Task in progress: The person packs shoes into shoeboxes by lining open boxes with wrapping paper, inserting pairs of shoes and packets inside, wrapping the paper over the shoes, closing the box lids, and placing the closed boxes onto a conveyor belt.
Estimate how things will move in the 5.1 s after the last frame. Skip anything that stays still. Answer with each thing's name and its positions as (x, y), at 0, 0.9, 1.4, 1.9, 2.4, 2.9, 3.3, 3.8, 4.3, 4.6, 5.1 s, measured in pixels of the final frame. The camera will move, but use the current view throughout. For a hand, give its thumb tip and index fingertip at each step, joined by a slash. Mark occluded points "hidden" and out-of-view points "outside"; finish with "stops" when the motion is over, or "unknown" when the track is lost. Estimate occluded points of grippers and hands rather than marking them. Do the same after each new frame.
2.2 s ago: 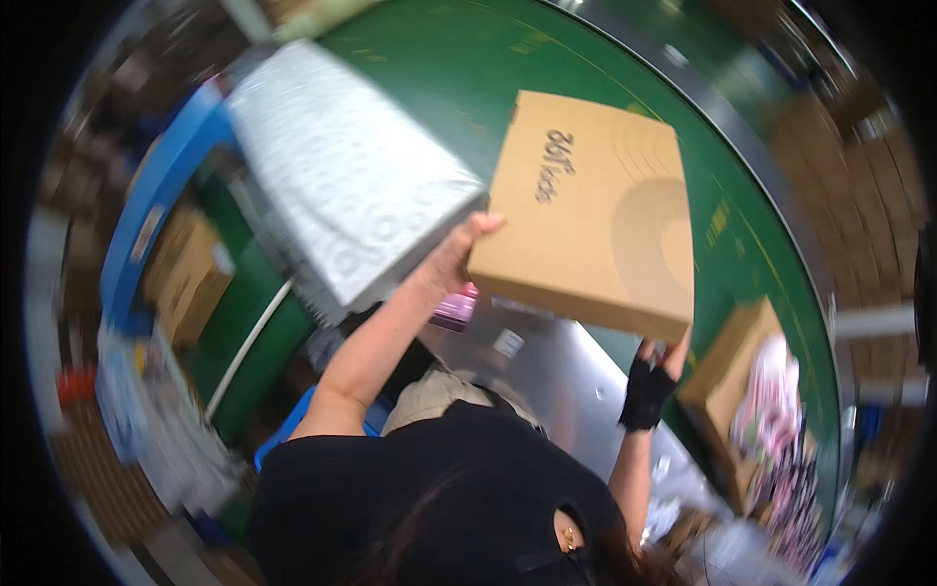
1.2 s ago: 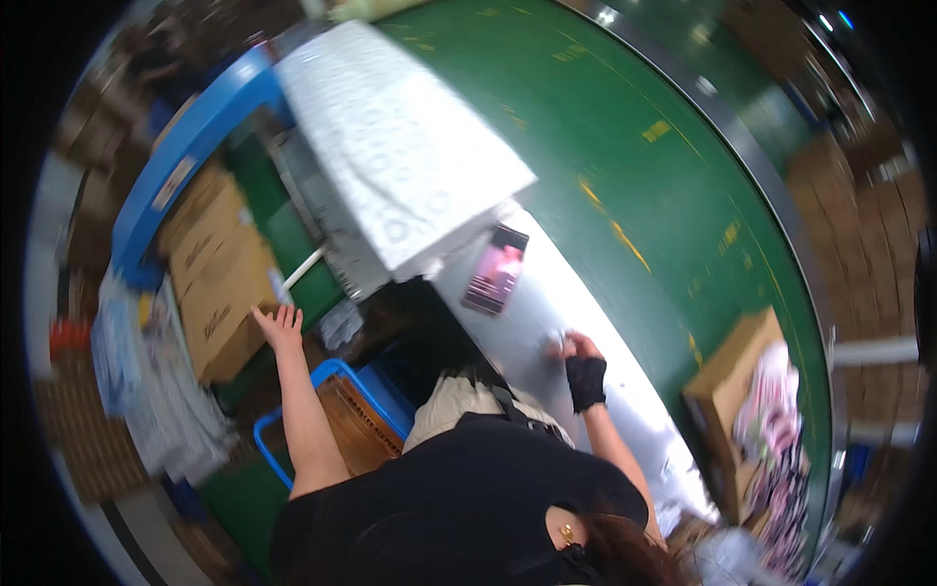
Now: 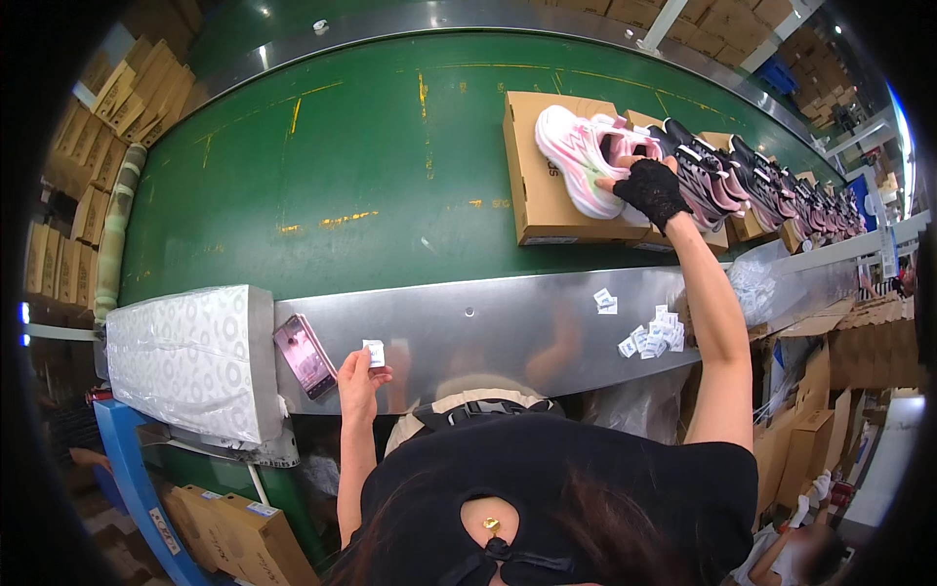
brown cardboard shoebox: (564, 183) (564, 183) (504, 164) (489, 190) (489, 190) (476, 202) (408, 184) stops
pink and white sneaker: (578, 161) (447, 372) (447, 372) (447, 372) (447, 372) (447, 372) (447, 372) (447, 372) (446, 374) (387, 336) (375, 223)
pink and white sneaker: (627, 158) (448, 317) stops
patterned wrapping paper sheet: hidden hidden hidden hidden (206, 363) (151, 371) (305, 204) (423, 182) (482, 182) (476, 177) (421, 157)
small white packet: (373, 353) (424, 282) (469, 221) hidden hidden hidden hidden hidden hidden (382, 272) hidden
left hand: (364, 350)/(376, 354) (422, 278)/(417, 288) (458, 227)/(451, 220) (338, 264)/(330, 260) (223, 364)/(204, 361) (97, 379)/(106, 372) (210, 183)/(230, 181) (341, 244)/(321, 205) (324, 212)/(328, 223) (325, 236)/(325, 242) (314, 237)/(310, 226)
right hand: (602, 190)/(623, 168) (504, 272)/(499, 250) (582, 244)/(599, 206) (636, 293)/(625, 293) (442, 275)/(441, 243) (411, 301)/(405, 262) (356, 271)/(344, 230) (675, 194)/(668, 194) (511, 377)/(512, 360) (451, 359)/(467, 351) (377, 229)/(392, 233)

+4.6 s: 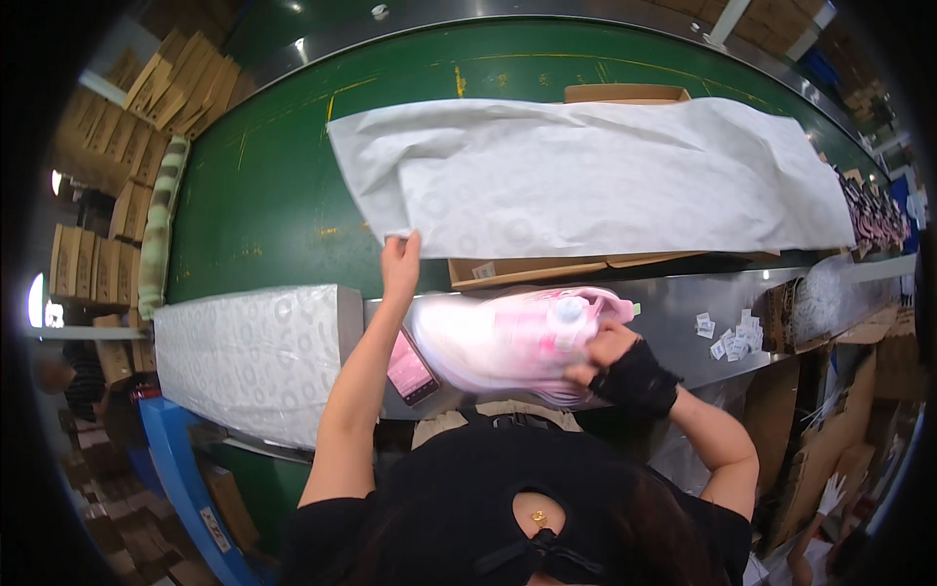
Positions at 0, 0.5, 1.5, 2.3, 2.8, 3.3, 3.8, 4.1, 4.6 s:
brown cardboard shoebox: (556, 267) (556, 267) (556, 267) (556, 267) (485, 188) (482, 179) (237, 366) (236, 488) (277, 539)
brown cardboard shoebox: (747, 207) (747, 207) (747, 207) (747, 207) (747, 207) (747, 207) (747, 207) (687, 189) (564, 217)
pink and white sneaker: (505, 340) (473, 219) hidden hidden hidden hidden hidden hidden hidden
pink and white sneaker: (603, 308) (603, 308) (566, 319) (476, 195) hidden hidden hidden hidden hidden
patterned wrapping paper sheet: (586, 179) (563, 162) (539, 189) (539, 189) hidden hidden hidden hidden hidden
left hand: (423, 231)/(420, 237) (434, 236)/(429, 224) (521, 339)/(520, 284) (476, 194)/(480, 206) (419, 222)/(420, 223) (405, 183)/(437, 191) (261, 410)/(268, 378) (264, 507)/(280, 486) (324, 356)/(333, 339)
right hand: (575, 364)/(588, 356) (480, 226)/(492, 229) (616, 326)/(610, 320) (560, 314)/(555, 305) (574, 262)/(554, 231) (584, 198)/(556, 153) (683, 234)/(671, 230) (712, 227)/(697, 226) (567, 265)/(573, 241)

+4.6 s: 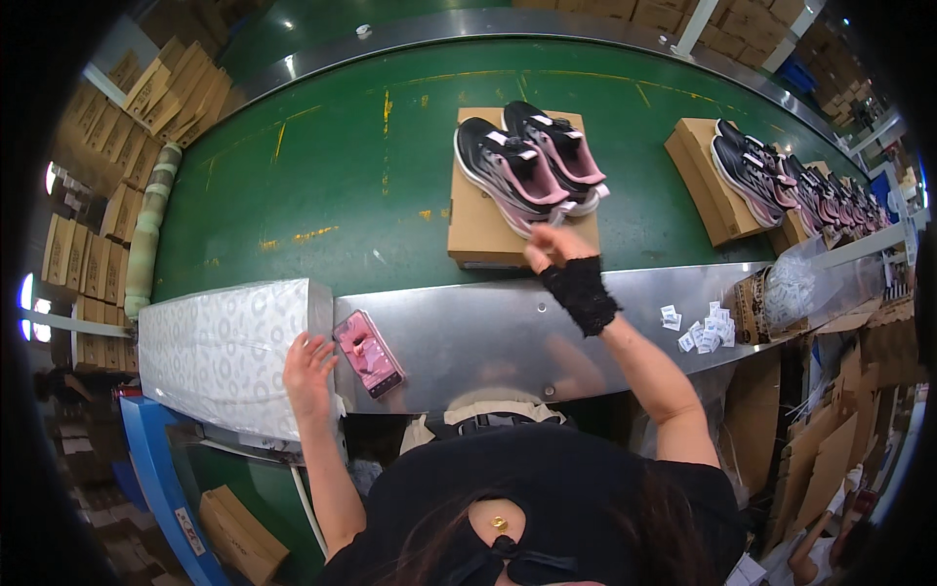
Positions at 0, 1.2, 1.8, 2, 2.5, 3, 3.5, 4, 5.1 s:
brown cardboard shoebox: (520, 198) (520, 198) (537, 180) stops
black and pink sneaker: (508, 176) (462, 355) (493, 367) stops
black and pink sneaker: (556, 154) (492, 289) (522, 319) stops
patterned wrapping paper sheet: hidden hidden hidden hidden hidden hidden (251, 362) (323, 202) (510, 170)
small white packet: hidden hidden (681, 311) (681, 311) (675, 313) (652, 266) (440, 243) (440, 243) hidden
left hand: (294, 350)/(304, 336) (430, 222)/(431, 216) (511, 187)/(494, 188) (517, 174)/(504, 168) (355, 245)/(357, 250) (257, 350)/(242, 354) (229, 377)/(230, 383) (271, 158)/(278, 160) (362, 218)/(361, 225)
right hand: (527, 255)/(533, 233) (538, 389)/(551, 351) (569, 287)/(580, 253) (561, 247)/(587, 189) (653, 311)/(665, 302) (652, 266)/(655, 258) (646, 277)/(648, 268) (527, 292)/(532, 228) (638, 305)/(647, 301)

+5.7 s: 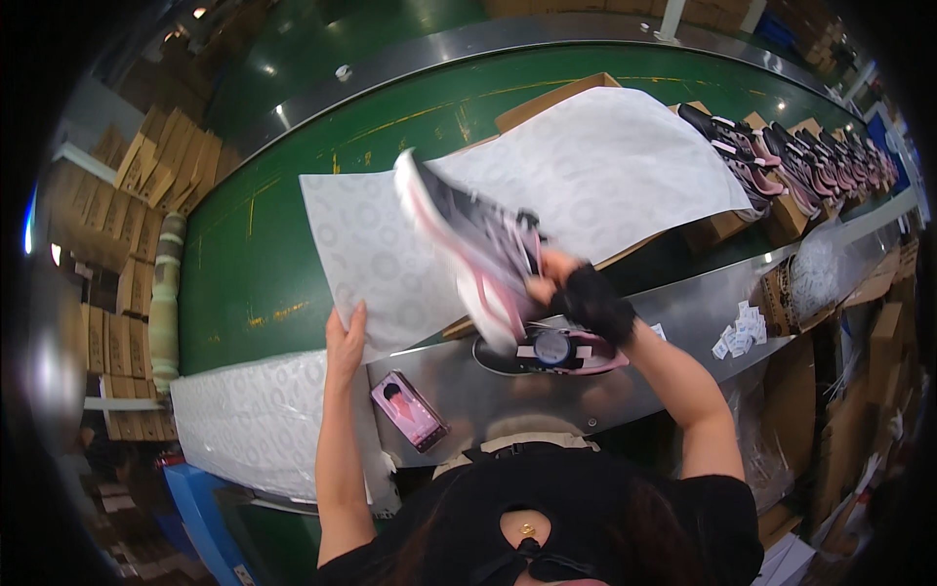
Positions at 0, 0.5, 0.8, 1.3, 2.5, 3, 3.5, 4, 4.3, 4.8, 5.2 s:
brown cardboard shoebox: (549, 205) (549, 205) (549, 205) (549, 205) (429, 246) (379, 285) (253, 504) (290, 585) (290, 585) hidden hidden
brown cardboard shoebox: (717, 212) (717, 212) (717, 212) (717, 212) (717, 212) (717, 212) (662, 178) (500, 250) (500, 250) (500, 250) (509, 240)
black and pink sneaker: (553, 352) (553, 352) (553, 352) (514, 320) hidden hidden hidden hidden hidden hidden hidden
black and pink sneaker: (722, 169) (722, 169) (722, 169) (722, 169) (722, 169) (722, 169) (722, 169) (722, 169) (498, 230) (504, 224) (499, 246)
black and pink sneaker: (732, 139) (732, 139) (732, 139) (732, 139) (732, 139) (732, 139) (732, 139) (732, 139) (536, 186) (543, 190) (521, 187)
patterned wrapping paper sheet: (527, 198) (492, 196) (478, 209) (469, 211) hidden hidden hidden hidden hidden hidden hidden
left hand: (363, 305)/(361, 293) (446, 242)/(442, 222) (441, 271)/(438, 249) (499, 352)/(470, 307) (405, 290)/(403, 297) (338, 321)/(364, 306) (271, 547)/(285, 523) (419, 336)/(414, 324) (503, 240)/(498, 217) (479, 184)/(478, 173) (463, 284)/(437, 278)
right hand: (530, 289)/(527, 281) (511, 257)/(508, 237) (631, 249)/(633, 236) (577, 312)/(563, 316) (536, 284)/(509, 266) (584, 242)/(581, 208) (676, 222)/(676, 234) (514, 304)/(507, 298) (552, 190)/(549, 174) (519, 150)/(522, 147) (518, 256)/(500, 196)

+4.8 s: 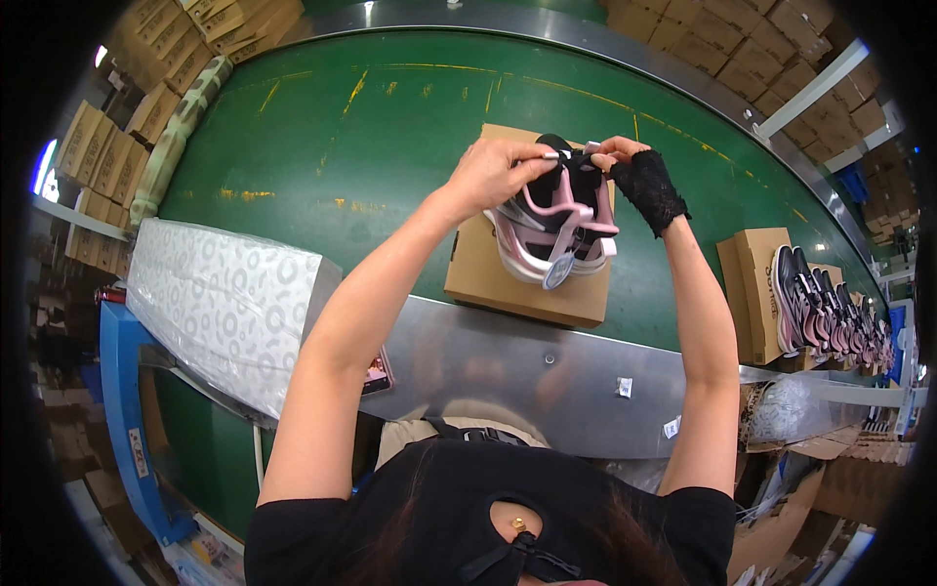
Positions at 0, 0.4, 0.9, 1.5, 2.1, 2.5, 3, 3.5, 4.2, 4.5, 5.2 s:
brown cardboard shoebox: (530, 242) (536, 235) (501, 193) (558, 212) (559, 226) (559, 226) (569, 241) (487, 229) stops
black and pink sneaker: (534, 217) (518, 239) (505, 388) (508, 410) (508, 410) (508, 410) (508, 410) (508, 410) (508, 410) (508, 410) (462, 358)
black and pink sneaker: (586, 205) (569, 197) (522, 330) (514, 357) stops
patterned wrapping paper sheet: hidden hidden hidden hidden hidden (234, 318) (234, 328) (472, 262) (557, 215) (553, 223) (566, 230)
small white packet: (624, 387) (624, 387) hidden hidden (618, 390) (582, 318) (515, 204) hidden hidden hidden hidden
left hand: (548, 173)/(551, 162) (474, 255)/(450, 236) (455, 176)/(447, 198) (601, 214)/(572, 215) (343, 252)/(345, 245) (266, 322)/(246, 310) (182, 315)/(187, 318) (428, 114)/(423, 107) (414, 209)/(385, 177) (401, 205)/(405, 210) (387, 227)/(387, 219)
right hand: (597, 162)/(599, 160) (546, 257)/(557, 193) (559, 395)/(533, 385) (591, 291)/(619, 247) (611, 393)/(612, 381) (631, 321)/(635, 309) (544, 305)/(527, 291) (516, 324)/(518, 220) (786, 316)/(772, 295) (650, 395)/(655, 385) (521, 399)/(529, 389)

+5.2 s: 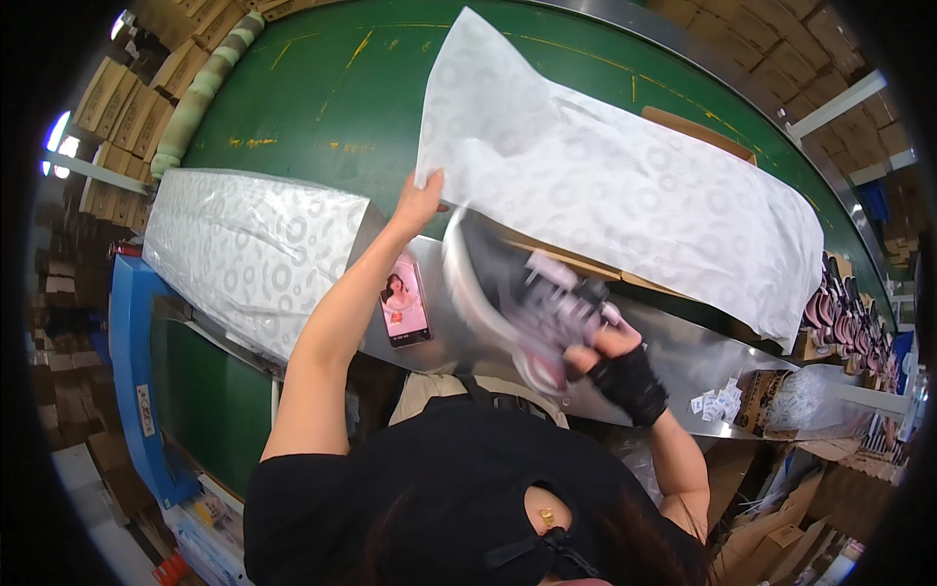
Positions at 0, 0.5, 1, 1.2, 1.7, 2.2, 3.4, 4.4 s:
brown cardboard shoebox: (622, 256) (622, 256) (622, 256) (622, 256) (622, 256) (590, 180) (468, 181) (215, 469)
brown cardboard shoebox: (767, 275) (767, 275) (767, 275) (767, 275) (767, 275) (767, 275) (767, 275) (648, 222)
black and pink sneaker: (589, 305) (589, 305) (589, 305) (575, 311) (552, 199) (563, 184) hidden hidden
black and pink sneaker: (793, 278) (793, 278) (793, 278) (793, 278) (793, 278) (793, 278) (793, 278) (679, 236)
black and pink sneaker: (815, 277) (815, 277) (815, 277) (815, 277) (815, 277) (815, 277) (815, 277) (726, 260)
patterned wrapping paper sheet: (622, 190) (595, 157) (583, 179) (601, 167) (601, 167) (601, 167) hidden hidden
left hand: (440, 172)/(439, 166) (569, 216)/(565, 185) (554, 220)/(547, 188) (563, 313)/(568, 265) (526, 206)/(515, 170) (565, 193)/(558, 209) (326, 224)/(356, 211) (288, 299)/(309, 286)
right hand: (575, 349)/(582, 340) (522, 231)/(524, 215) (690, 313)/(698, 306) (627, 335)/(620, 328) (605, 306)/(601, 284) (625, 277)/(626, 265) (717, 276)/(740, 262) (639, 302)/(639, 285)

